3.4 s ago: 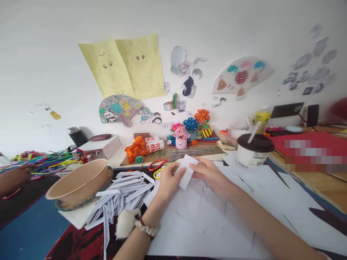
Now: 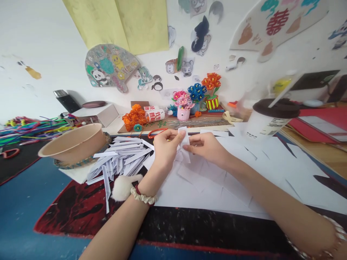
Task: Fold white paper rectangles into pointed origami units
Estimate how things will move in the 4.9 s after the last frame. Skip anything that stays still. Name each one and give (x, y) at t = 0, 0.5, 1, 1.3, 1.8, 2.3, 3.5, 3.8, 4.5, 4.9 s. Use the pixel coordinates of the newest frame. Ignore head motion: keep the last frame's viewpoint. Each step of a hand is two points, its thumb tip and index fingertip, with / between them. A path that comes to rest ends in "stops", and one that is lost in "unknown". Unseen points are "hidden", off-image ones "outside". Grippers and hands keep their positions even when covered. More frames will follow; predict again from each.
small folded white paper rectangle: (183, 144) (188, 143) (185, 142) (187, 146) (187, 148) (187, 148) (195, 149) (201, 153) (200, 153) (196, 153)
left hand: (186, 131)/(183, 139) (189, 132)/(188, 141) (187, 131)/(186, 141) (192, 133)/(187, 144) (192, 134)/(187, 145) (191, 135)/(186, 145) (189, 132)/(185, 142) (190, 132)/(185, 142) (190, 130)/(186, 140) (189, 130)/(184, 141)
right hand: (181, 148)/(189, 152) (182, 141)/(192, 151) (184, 139)/(185, 143) (189, 133)/(188, 136) (190, 131)/(191, 141) (190, 131)/(191, 143) (191, 130)/(195, 142) (190, 133)/(193, 144) (191, 133)/(194, 144) (192, 134)/(196, 145)

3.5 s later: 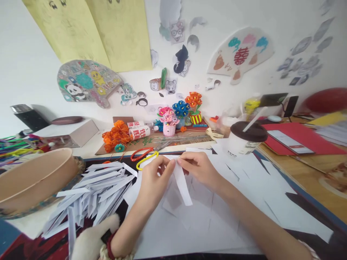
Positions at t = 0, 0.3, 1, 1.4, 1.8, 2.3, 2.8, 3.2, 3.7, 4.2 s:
small folded white paper rectangle: (182, 181) (188, 186) (186, 186) (183, 188) (181, 176) (177, 176) (179, 176) (180, 181) (181, 181) (183, 169)
left hand: (174, 160)/(171, 171) (175, 162)/(171, 172) (175, 160)/(172, 171) (175, 161)/(170, 172) (182, 164)/(178, 175) (185, 167)/(184, 173) (186, 169)/(184, 177) (192, 177)/(192, 183) (191, 177)/(193, 184) (190, 174)/(188, 181)
right hand: (177, 159)/(181, 171) (176, 163)/(180, 174) (177, 163)/(181, 175) (177, 165)/(182, 177) (182, 154)/(191, 167) (180, 157)/(187, 171) (178, 160)/(185, 169) (176, 165)/(187, 174) (176, 162)/(188, 174) (184, 152)/(193, 164)

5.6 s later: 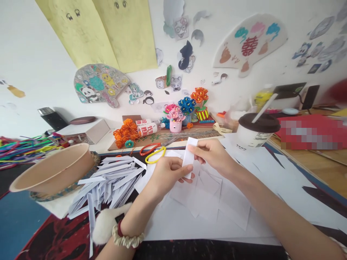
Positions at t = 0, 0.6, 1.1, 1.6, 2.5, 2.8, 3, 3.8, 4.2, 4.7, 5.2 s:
small folded white paper rectangle: (189, 158) (188, 157) (190, 155) (191, 156) (189, 160) (190, 162) (192, 168) (192, 181) (193, 181) (194, 174) (191, 169)
left hand: (197, 165)/(192, 173) (198, 165)/(195, 172) (198, 168)/(188, 174) (193, 162)/(187, 172) (188, 158)/(183, 174) (187, 157)/(183, 165) (187, 159)/(184, 167) (187, 157)/(182, 168) (183, 155)/(178, 167) (186, 156)/(182, 171) (186, 157)/(179, 172)
right hand: (187, 145)/(197, 158) (183, 157)/(188, 163) (184, 157)/(192, 161) (185, 155)/(191, 160) (184, 157)/(190, 164) (184, 161)/(191, 168) (187, 170)/(191, 171) (186, 184)/(197, 184) (186, 181)/(199, 181) (186, 176)/(197, 177) (185, 173)/(195, 175)

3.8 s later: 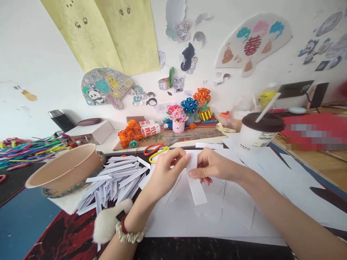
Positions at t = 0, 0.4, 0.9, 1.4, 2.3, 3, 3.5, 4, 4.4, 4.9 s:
small folded white paper rectangle: (195, 180) (196, 179) (197, 173) (193, 168) (195, 158) (191, 155) (189, 156) (189, 163) (189, 168) (188, 170)
left hand: (190, 156)/(185, 167) (186, 154)/(181, 166) (189, 155)/(185, 170) (189, 156)/(183, 170) (193, 159)/(188, 169) (192, 162)/(189, 153) (190, 159)/(193, 156) (181, 157)/(189, 158) (179, 152)/(180, 155) (177, 157)/(178, 158)
right hand: (189, 182)/(200, 183) (189, 179)/(202, 180) (189, 175)/(200, 176) (188, 171)/(198, 174) (190, 145)/(200, 158) (189, 145)/(193, 159) (188, 157)/(182, 154) (189, 153)/(186, 159) (184, 157)/(186, 163) (185, 155)/(181, 155)

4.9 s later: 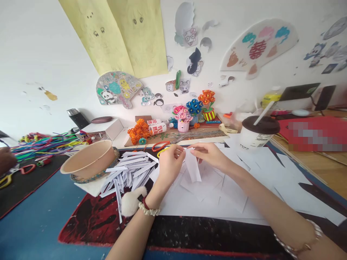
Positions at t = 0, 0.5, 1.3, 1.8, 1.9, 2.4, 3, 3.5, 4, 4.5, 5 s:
small folded white paper rectangle: (192, 165) (189, 164) (195, 160) (194, 163) (195, 164) (194, 164) (194, 165) (197, 166) (197, 166) (198, 165) (199, 163)
left hand: (183, 153)/(184, 154) (183, 152)/(183, 152) (186, 153)/(191, 148) (188, 150)/(189, 151) (187, 150)/(188, 153) (187, 149)/(188, 153) (188, 149)/(189, 153) (188, 148)/(189, 153) (189, 149)/(188, 153) (188, 148)/(187, 154) (186, 149)/(183, 160)
right hand: (190, 152)/(187, 151) (185, 153)/(188, 159) (191, 144)/(201, 157) (189, 149)/(191, 158) (188, 150)/(189, 158) (187, 156)/(185, 157) (188, 155)/(188, 160) (188, 158)/(186, 160) (188, 158)/(189, 163) (188, 157)/(188, 162) (189, 155)/(191, 159)

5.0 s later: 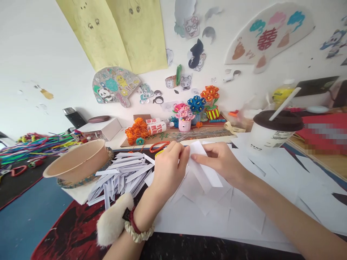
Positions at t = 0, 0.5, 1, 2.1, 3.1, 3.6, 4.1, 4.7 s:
small folded white paper rectangle: (203, 166) (204, 167) (202, 166) (196, 134) (193, 137) (195, 134) (189, 134) (184, 135)
left hand: (187, 149)/(183, 162) (186, 147)/(182, 161) (189, 148)/(187, 154) (195, 150)/(188, 158) (186, 154)/(193, 158) (191, 150)/(184, 149) (194, 150)/(187, 159) (190, 147)/(185, 159)
right hand: (191, 156)/(193, 162) (191, 158)/(193, 164) (189, 161)/(186, 161) (196, 144)/(195, 153) (194, 148)/(197, 156) (197, 144)/(196, 150) (194, 148)/(196, 157) (191, 155)/(191, 161)

